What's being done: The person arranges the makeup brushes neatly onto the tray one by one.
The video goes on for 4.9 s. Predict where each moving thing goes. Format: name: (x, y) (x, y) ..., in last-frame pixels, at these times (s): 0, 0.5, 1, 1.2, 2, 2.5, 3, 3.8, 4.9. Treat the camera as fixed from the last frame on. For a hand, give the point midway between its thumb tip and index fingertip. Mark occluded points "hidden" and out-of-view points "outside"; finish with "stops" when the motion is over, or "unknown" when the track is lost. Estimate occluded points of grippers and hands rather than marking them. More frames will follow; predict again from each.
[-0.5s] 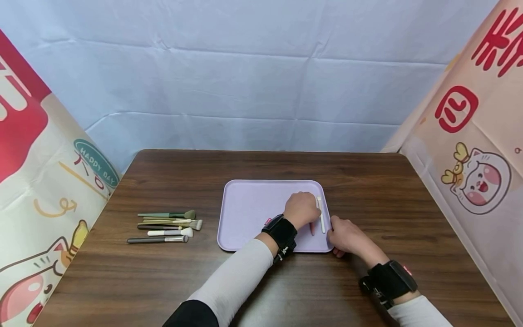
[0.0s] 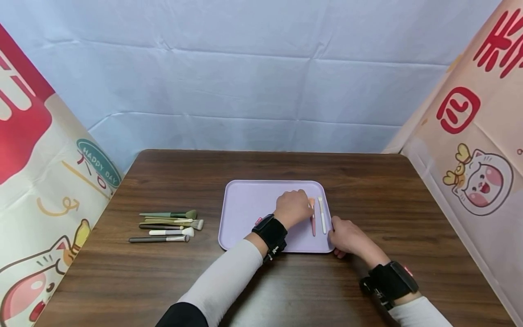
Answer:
left hand: (311, 208) (304, 208) (286, 205) (279, 205) (246, 210) (225, 214) (204, 221) (178, 235) (171, 246)

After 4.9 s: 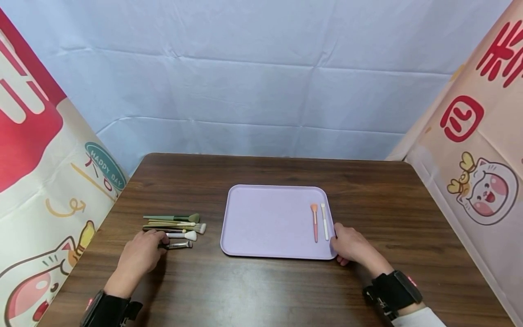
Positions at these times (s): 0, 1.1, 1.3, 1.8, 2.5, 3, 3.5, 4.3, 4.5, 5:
dark gray makeup brush with silver ferrule: (168, 246) (179, 240) (184, 238) (201, 231) (222, 223) (238, 219) (243, 223) (261, 221) (266, 221) (281, 220)
left hand: (174, 248) (188, 242) (193, 239) (207, 230) (225, 224) (239, 221) (247, 220) (267, 218) (272, 218) (284, 218)

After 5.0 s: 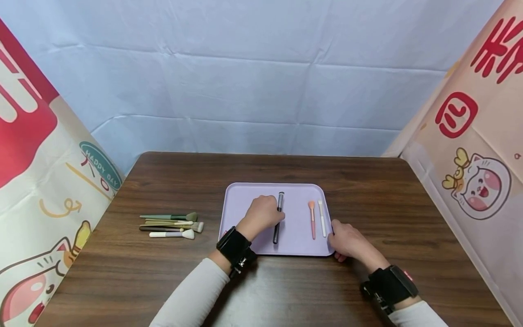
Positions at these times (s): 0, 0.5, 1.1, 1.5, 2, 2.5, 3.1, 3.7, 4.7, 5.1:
dark gray makeup brush with silver ferrule: (279, 218) (289, 218) (299, 218) (301, 218) (302, 220) stops
left hand: (282, 216) (294, 218) (303, 220) (306, 219) (308, 221) (308, 220) (309, 220) (309, 214) (299, 211) (290, 211)

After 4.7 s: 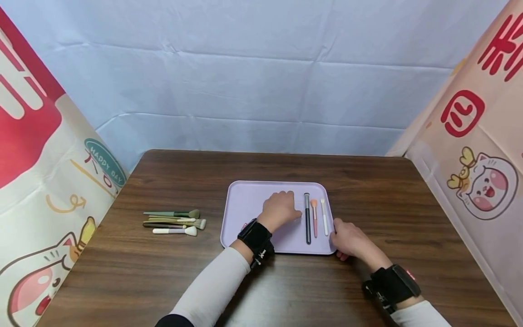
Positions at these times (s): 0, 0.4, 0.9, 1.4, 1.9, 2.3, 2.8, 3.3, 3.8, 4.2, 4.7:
left hand: (301, 210) (292, 210) (276, 208) (256, 210) (233, 213) (219, 214) (200, 220) (185, 228) (182, 232) (180, 234) (181, 237)

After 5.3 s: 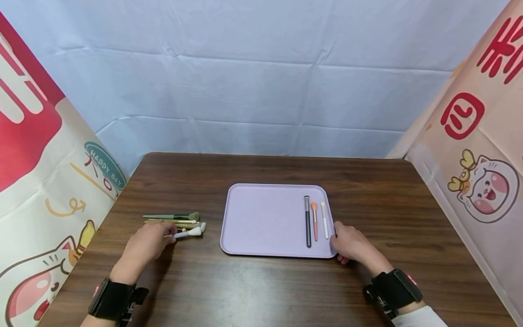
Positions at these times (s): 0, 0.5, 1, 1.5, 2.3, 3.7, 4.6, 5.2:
white and lavender makeup brush: (180, 235) (181, 232) (187, 229) (199, 224) (216, 218) (251, 213) (270, 211) (280, 212)
left hand: (182, 238) (186, 236) (192, 233) (201, 230) (218, 226) (255, 220) (274, 219) (285, 221)

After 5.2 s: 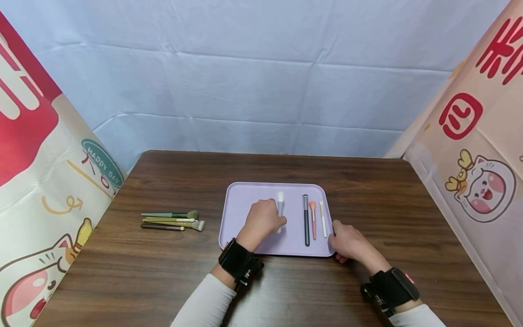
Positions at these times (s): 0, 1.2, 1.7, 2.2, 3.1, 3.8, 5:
white and lavender makeup brush: (280, 212) (294, 214) (295, 215) (296, 211) (297, 210) (298, 210) (297, 217)
left hand: (284, 220) (298, 224) (301, 223) (301, 223) (302, 222) (303, 222) (282, 218)

